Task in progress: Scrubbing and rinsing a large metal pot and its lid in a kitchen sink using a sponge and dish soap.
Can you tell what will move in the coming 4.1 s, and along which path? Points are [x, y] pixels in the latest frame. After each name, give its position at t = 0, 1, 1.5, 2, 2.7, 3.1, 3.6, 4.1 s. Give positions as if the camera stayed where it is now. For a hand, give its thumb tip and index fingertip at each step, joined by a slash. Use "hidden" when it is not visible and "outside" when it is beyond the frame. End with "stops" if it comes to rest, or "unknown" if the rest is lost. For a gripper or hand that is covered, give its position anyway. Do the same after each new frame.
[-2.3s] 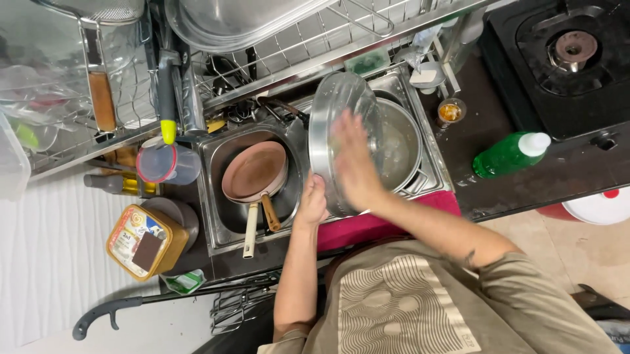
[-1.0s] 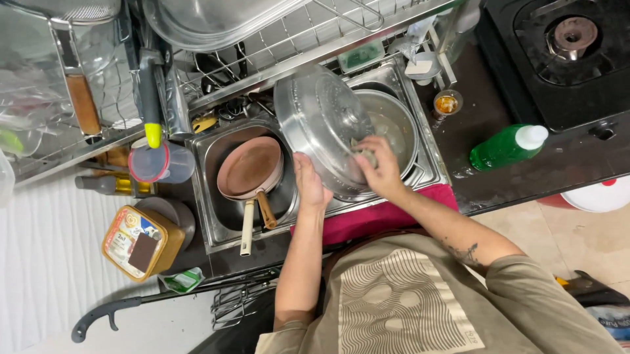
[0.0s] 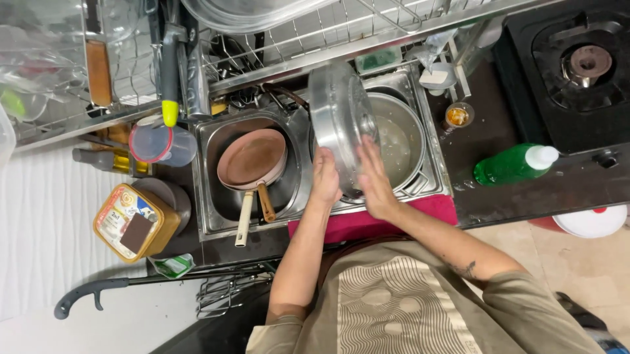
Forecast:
large metal pot lid: [343, 126] [371, 155] [376, 125] [363, 143] [371, 138] [363, 151] [358, 169] [363, 157]
left hand: [323, 155]/[332, 141] [331, 217]/[336, 210] [359, 198]/[349, 186] [342, 226]/[330, 218] [360, 184]/[350, 175] [359, 194]/[347, 180] [358, 199]/[346, 179] [354, 208]/[341, 194]
right hand: [364, 169]/[358, 141] [423, 100]/[406, 88] [349, 156]/[338, 142] [409, 115]/[391, 105] [348, 169]/[330, 154] [348, 164]/[341, 158] [368, 140]/[355, 131] [398, 98]/[374, 90]

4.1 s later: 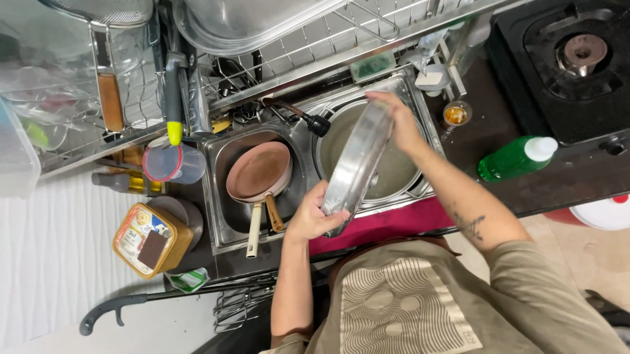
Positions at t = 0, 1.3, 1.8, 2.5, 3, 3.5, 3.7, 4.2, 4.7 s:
large metal pot lid: [358, 165] [357, 174] [353, 176] [372, 163] [360, 155] [375, 140] [361, 175] [386, 183] [356, 192]
left hand: [351, 214]/[338, 202] [351, 219]/[335, 212] [346, 220]/[338, 209] [350, 230]/[328, 231] [335, 221]/[325, 209] [361, 191]/[353, 184] [350, 197]/[344, 195] [333, 206]/[329, 214] [317, 219]/[319, 211]
right hand: [388, 107]/[365, 100] [371, 137]/[351, 130] [372, 150]/[365, 142] [399, 123]/[385, 121] [415, 97]/[398, 94] [344, 176]/[346, 174] [376, 135]/[367, 133] [423, 135]/[412, 138] [405, 158]/[406, 154]

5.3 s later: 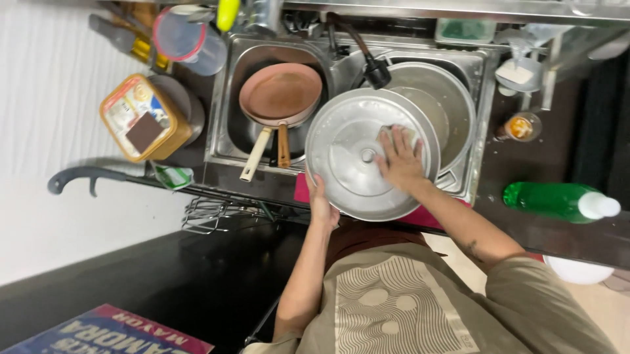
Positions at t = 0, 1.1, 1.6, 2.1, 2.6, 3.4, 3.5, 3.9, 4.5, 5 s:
large metal pot lid: [370, 154] [350, 129] [363, 120] [373, 118] [388, 132] [352, 160] [332, 154] [341, 172] [312, 162] [300, 163]
yellow-green sponge: [396, 137] hidden hidden hidden [383, 114] hidden hidden hidden [325, 160] [317, 156]
left hand: [314, 169]/[305, 163] [297, 156]/[291, 151] [312, 144]/[307, 141] [317, 141]/[309, 134] [333, 147]/[322, 136] [301, 170]/[291, 157] [283, 176]/[272, 165] [286, 193]/[273, 177] [271, 203]/[256, 187] [258, 203]/[245, 187]
right hand: [377, 152]/[384, 131] [453, 41]/[453, 40] [458, 31]/[456, 22] [461, 25]/[458, 27] [375, 121]/[380, 104] [315, 160]/[316, 138] [307, 194]/[298, 182] [303, 181]/[296, 157] [316, 169]/[320, 160] [313, 160]/[307, 159]

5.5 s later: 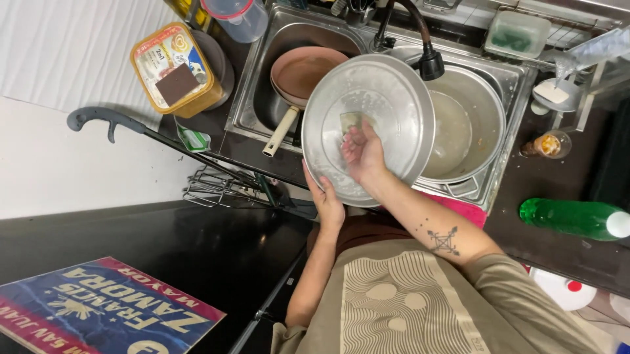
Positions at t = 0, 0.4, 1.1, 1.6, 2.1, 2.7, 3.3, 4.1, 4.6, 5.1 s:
large metal pot lid: [368, 130] [333, 131] [368, 150] [332, 131] [343, 121] [330, 89] [319, 75] [311, 75] [322, 70] [322, 67]
yellow-green sponge: [350, 123] [337, 167] [304, 149] hidden hidden hidden [532, 28] stops
left hand: [323, 177]/[303, 160] [293, 175]/[273, 163] [301, 171]/[292, 154] [294, 157]/[277, 145] [311, 135]/[294, 131] [321, 90]/[298, 97] [311, 73]/[288, 73] [303, 89]/[276, 84] [328, 88]/[298, 82] [343, 106]/[317, 91]
right hand: [364, 119]/[352, 132] [343, 172]/[348, 170] [318, 135]/[304, 134] [351, 183]/[352, 185] [355, 183]/[342, 179] [521, 59]/[520, 55] [469, 147]/[480, 139] [453, 187]/[446, 180] [506, 152]/[496, 143] [512, 125]/[512, 123]

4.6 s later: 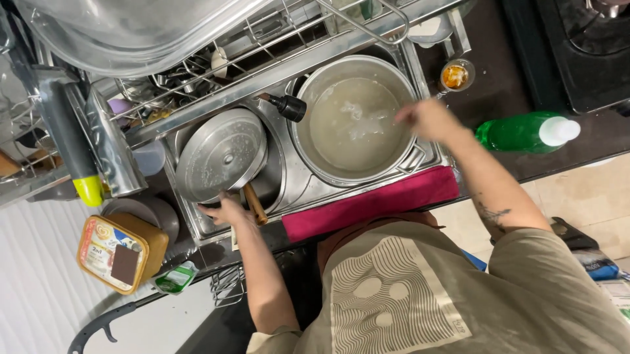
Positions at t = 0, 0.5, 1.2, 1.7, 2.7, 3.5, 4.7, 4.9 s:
left hand: [225, 189]/[198, 203] [243, 201]/[211, 212] [271, 219]/[239, 226] [275, 223]/[244, 230] [291, 218]/[261, 215] [318, 191]/[289, 176] [310, 199]/[280, 186] [308, 203]/[277, 192]
right hand: [413, 125]/[399, 122] [400, 96]/[400, 93] [358, 77]/[363, 82] [306, 112]/[310, 109] [315, 157]/[313, 157] [366, 131]/[367, 129] [395, 115]/[391, 103] [409, 124]/[401, 108]

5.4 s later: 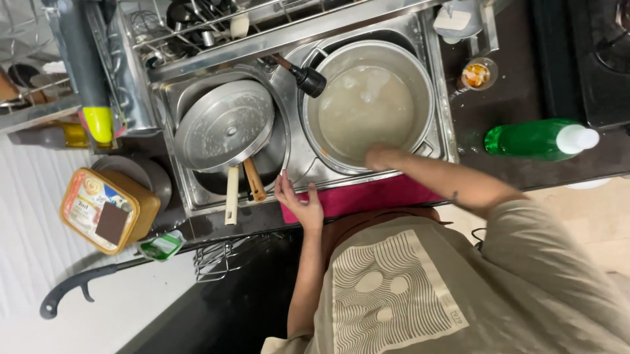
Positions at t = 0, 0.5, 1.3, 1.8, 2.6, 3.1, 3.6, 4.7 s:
left hand: [313, 185]/[284, 172] [312, 191]/[283, 180] [314, 186]/[286, 171] [307, 184]/[283, 170] [308, 189]/[279, 176] [302, 195]/[271, 186] [303, 199]/[273, 191] [305, 111]/[291, 90]
right hand: [367, 162]/[372, 164] [321, 159]/[317, 151] [413, 124]/[408, 121] [490, 72]/[474, 69] [380, 70]/[373, 73] [325, 55]/[324, 56] [317, 76]/[314, 77] [470, 92]/[471, 84]

